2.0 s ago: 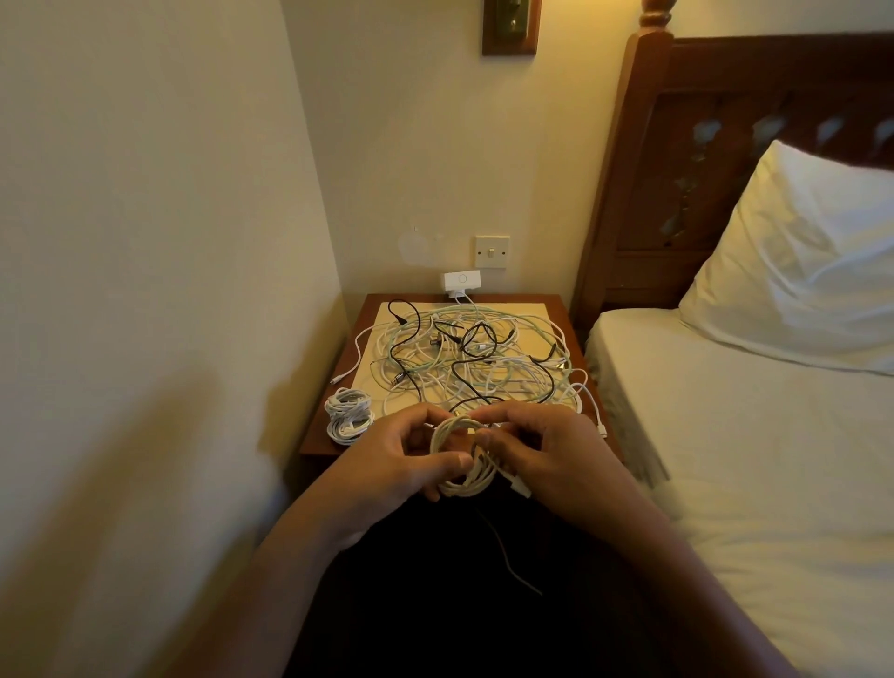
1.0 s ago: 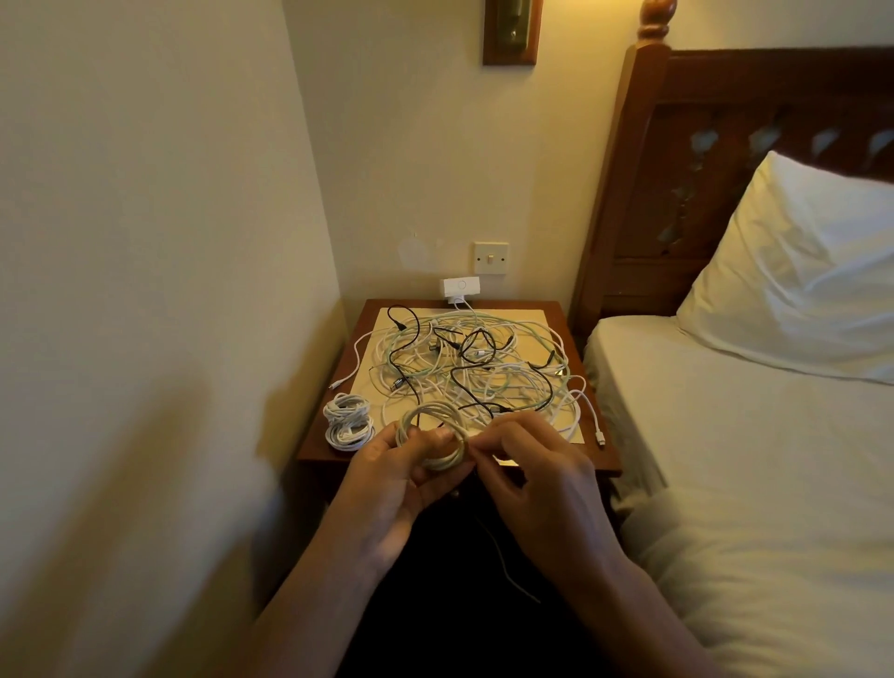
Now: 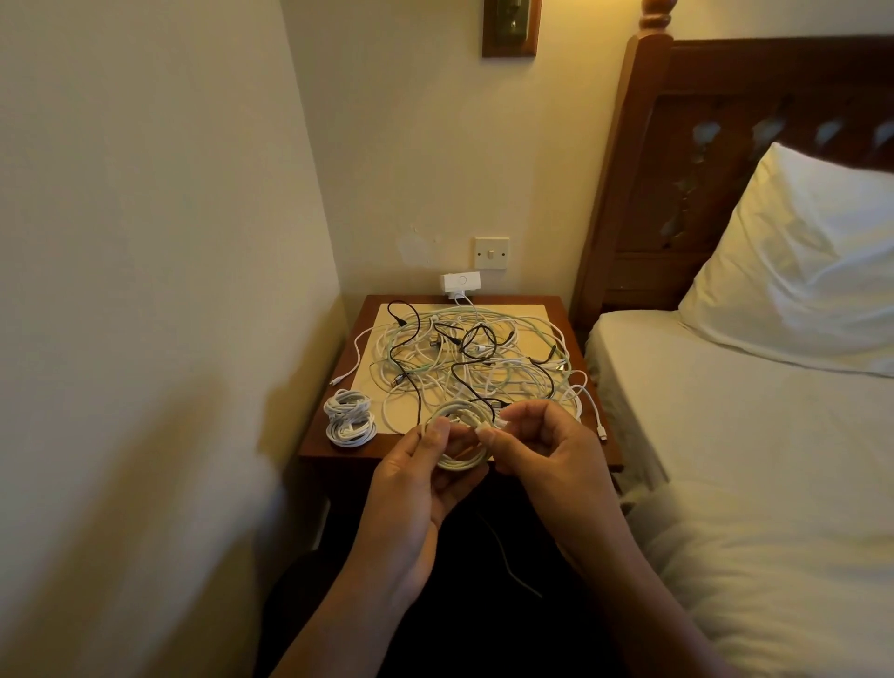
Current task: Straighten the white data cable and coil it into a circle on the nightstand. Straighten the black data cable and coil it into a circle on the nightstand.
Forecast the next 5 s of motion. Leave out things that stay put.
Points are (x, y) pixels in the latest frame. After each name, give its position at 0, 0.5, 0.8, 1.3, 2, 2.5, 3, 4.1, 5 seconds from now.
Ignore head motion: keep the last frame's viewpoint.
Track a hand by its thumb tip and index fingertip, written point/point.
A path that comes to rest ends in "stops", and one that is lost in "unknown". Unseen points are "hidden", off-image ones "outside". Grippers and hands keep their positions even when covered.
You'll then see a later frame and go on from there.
white data cable: (458, 436) (477, 467) (487, 473) (476, 467) (470, 505) (395, 444) (398, 434) (393, 443) (393, 443)
short black data cable: (471, 352) (471, 352) (471, 352) (471, 352) (471, 352) (471, 352) (465, 354) (524, 85) (506, 215)
left hand: (439, 422)/(468, 431) (458, 450)/(473, 450) (470, 453)/(476, 448) (454, 456)/(449, 441) (458, 497)/(460, 475) (382, 442)/(380, 431) (380, 435)/(378, 431) (480, 166)/(493, 180) (355, 202)/(371, 231)
right hand: (483, 429)/(496, 417) (488, 446)/(490, 434) (495, 446)/(493, 428) (493, 447)/(490, 431) (479, 484)/(476, 463) (503, 447)/(493, 432) (488, 398)/(484, 388) outside (677, 224)/(668, 231)

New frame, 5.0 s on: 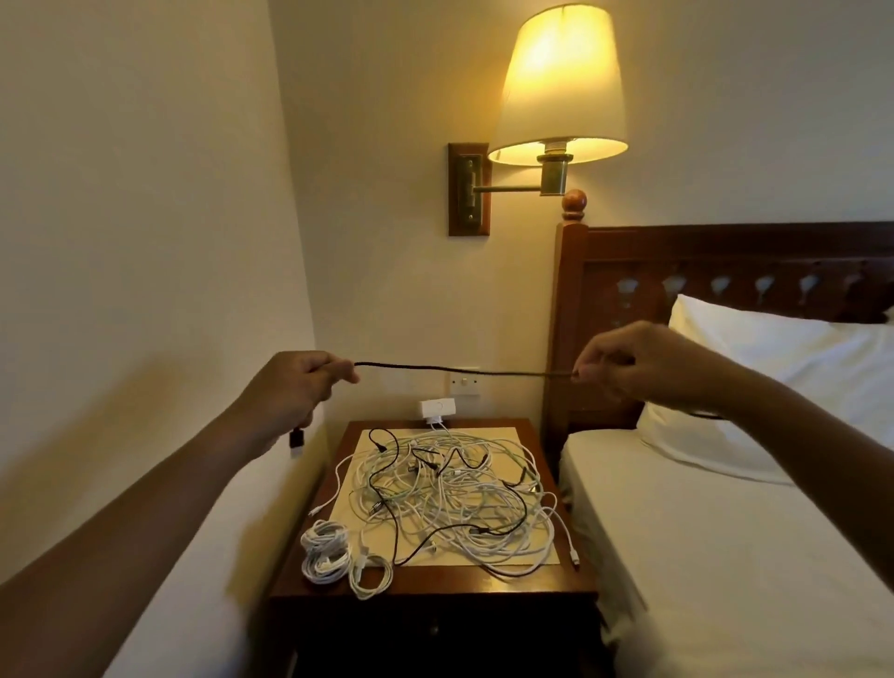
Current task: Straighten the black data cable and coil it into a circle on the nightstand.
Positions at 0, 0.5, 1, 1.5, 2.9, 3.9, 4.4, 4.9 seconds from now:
short black data cable: (461, 369) (461, 470) (414, 433) (456, 473) (388, 484) (383, 518) (370, 481) (406, 544)
left hand: (346, 360)/(357, 381) (423, 381)/(416, 385) (256, 405)/(253, 422) (310, 442)/(305, 471) (387, 446)/(409, 424) (397, 469)/(415, 471) (355, 447)/(393, 454) (419, 513)/(439, 559)
right hand: (584, 375)/(578, 381) (474, 370)/(461, 395) (568, 455)/(576, 480) (633, 528)/(621, 510) (403, 550)/(402, 578) (396, 542)/(387, 541) (435, 562)/(413, 544) (427, 513)/(422, 508)

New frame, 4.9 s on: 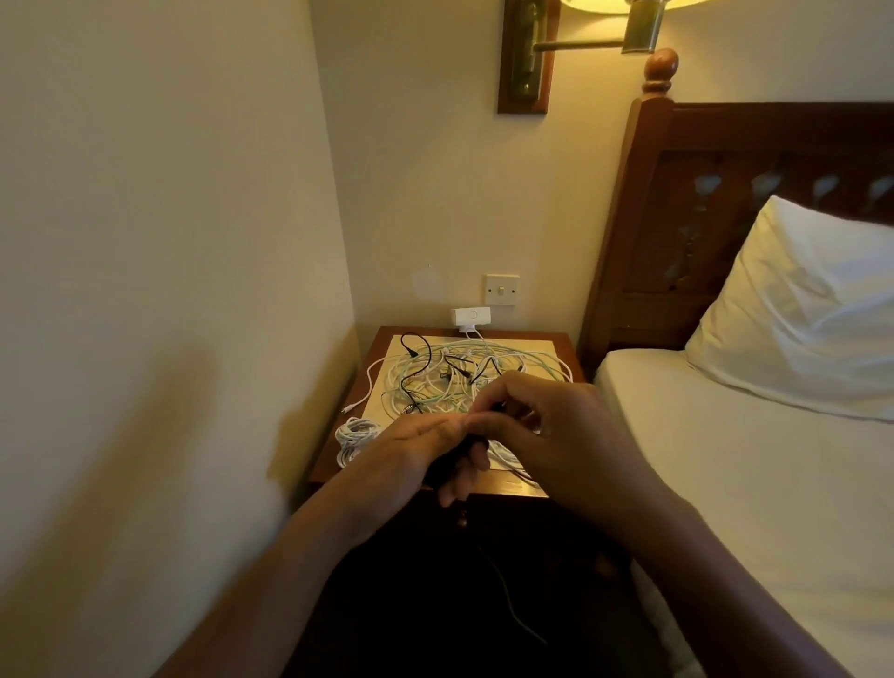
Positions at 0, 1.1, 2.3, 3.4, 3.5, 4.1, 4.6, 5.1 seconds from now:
short black data cable: (454, 450) (481, 458) (467, 470) (463, 490) (469, 497) (461, 509) (462, 512) (450, 502)
left hand: (463, 417)/(483, 466) (472, 444)/(496, 436) (466, 468)/(484, 441) (456, 483)/(453, 458) (465, 481)/(458, 468) (452, 513)/(447, 488) (445, 503)/(460, 491) (432, 505)/(446, 490)
right hand: (474, 419)/(468, 413) (532, 401)/(526, 387) (487, 476)/(465, 468) (496, 486)/(481, 466) (498, 479)/(481, 472) (482, 508)/(473, 487) (484, 499)/(469, 489) (472, 492)/(460, 477)

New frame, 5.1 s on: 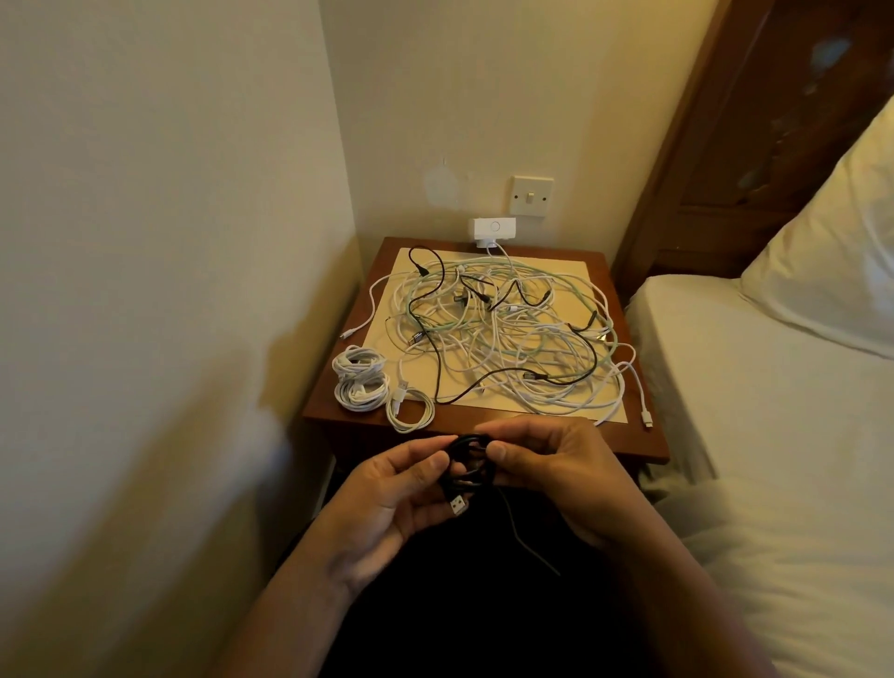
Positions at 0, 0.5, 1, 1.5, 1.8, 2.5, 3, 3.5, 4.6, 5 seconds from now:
short black data cable: (468, 466) (415, 385) (405, 390) (402, 397) stops
long black data cable: (468, 387) (468, 387) (463, 389) (476, 242) (550, 42) outside (785, 200) (652, 311) (729, 333) (681, 409)
left hand: (445, 465)/(461, 446) (400, 380)/(397, 366) (389, 378)/(382, 366) (377, 332)/(382, 322) (427, 236)/(407, 193) outside/(708, 56) (370, 176)/(370, 203) (604, 204)/(583, 258) (473, 264)/(469, 347) (539, 258)/(533, 302)
right hand: (494, 451)/(479, 433) (476, 373)/(468, 358) (473, 389)/(467, 376) (519, 242)/(512, 232) (600, 42)/(583, 21) (858, 205)/(776, 8) (820, 222)/(810, 277) (565, 281)/(530, 255) (730, 352)/(717, 344) (564, 353)/(526, 308)

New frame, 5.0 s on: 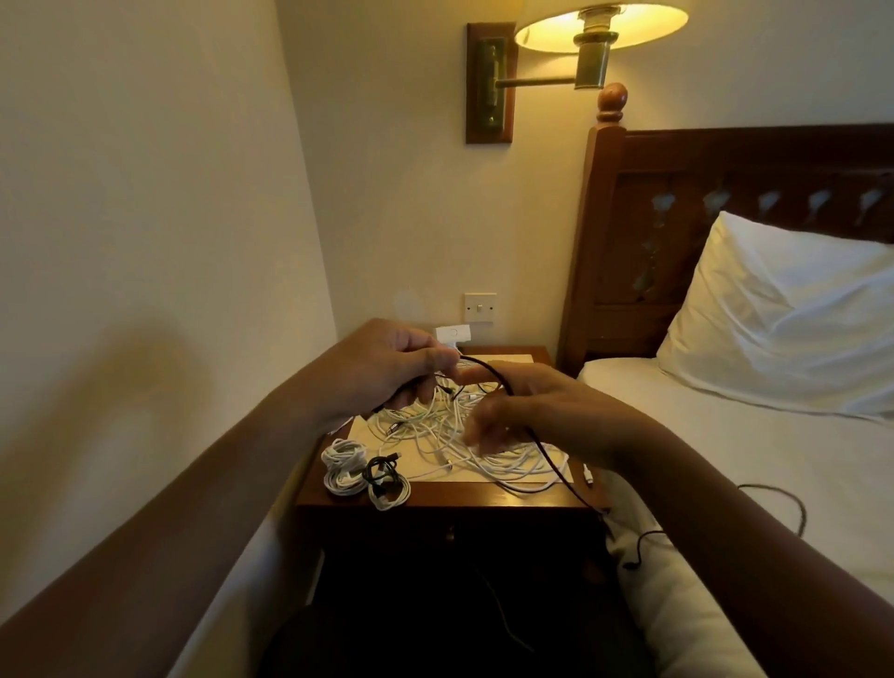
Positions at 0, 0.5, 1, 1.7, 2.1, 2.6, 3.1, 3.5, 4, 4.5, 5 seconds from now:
long black data cable: (528, 426) (424, 381) (436, 368) (440, 387) (421, 381) (435, 382) (446, 421) (437, 372) (431, 444) (419, 406) (421, 420)
left hand: (452, 353)/(454, 379) (390, 306)/(417, 295) (415, 354)/(458, 382) (408, 397)/(431, 437) (320, 330)/(329, 354) (308, 323)/(322, 343) (413, 389)/(428, 418) (392, 352)/(415, 363) (437, 415)/(462, 437) (423, 355)/(446, 355) (415, 407)/(417, 449)
right hand: (477, 409)/(454, 385) (446, 415)/(436, 435) (461, 329)/(457, 335) (464, 342)/(459, 368) (523, 428)/(518, 448) (580, 455)/(562, 459) (543, 516)/(536, 448) (484, 433)/(473, 456) (440, 415)/(437, 419) (421, 472)/(415, 492) (489, 393)/(480, 397)

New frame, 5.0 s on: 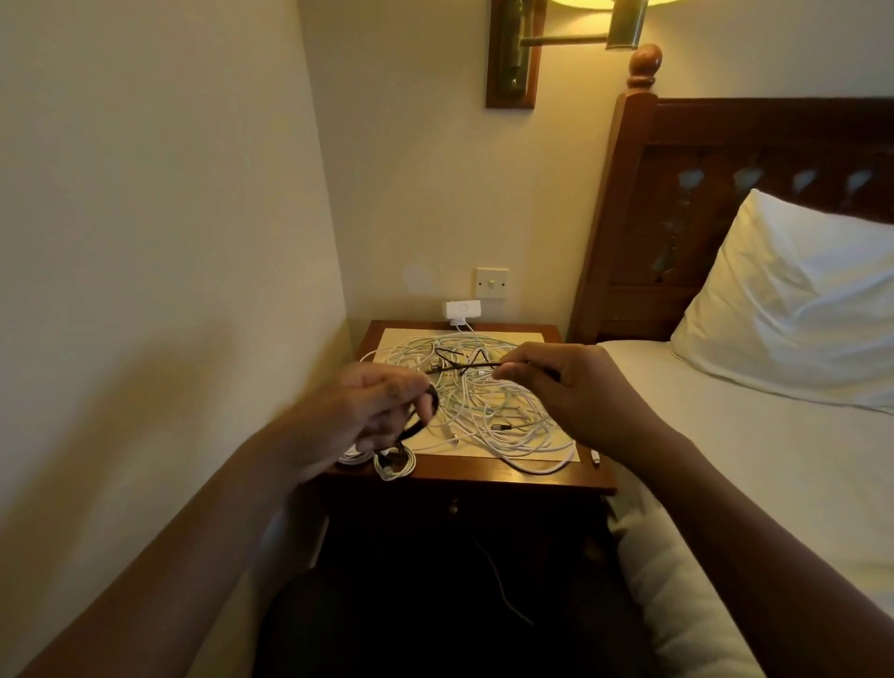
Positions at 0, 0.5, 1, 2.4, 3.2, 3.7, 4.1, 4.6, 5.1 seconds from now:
long black data cable: (433, 391) (429, 391) (438, 385) (471, 450) (473, 458) (463, 455) (456, 458) (466, 467) (466, 473)
left hand: (428, 378)/(428, 420) (395, 387)/(387, 425) (427, 367)/(417, 412) (481, 447)/(492, 462) (478, 432)/(470, 442) (461, 439)/(467, 436) (462, 443)/(468, 441) (467, 498)/(463, 440) (457, 494)/(458, 457)
right hand: (504, 367)/(493, 371) (585, 381)/(566, 377) (532, 425)/(513, 430) (487, 408)/(470, 405) (495, 441)/(476, 436) (487, 446)/(472, 442) (479, 462)/(467, 452) (487, 466)/(482, 447) (486, 499)/(470, 471)

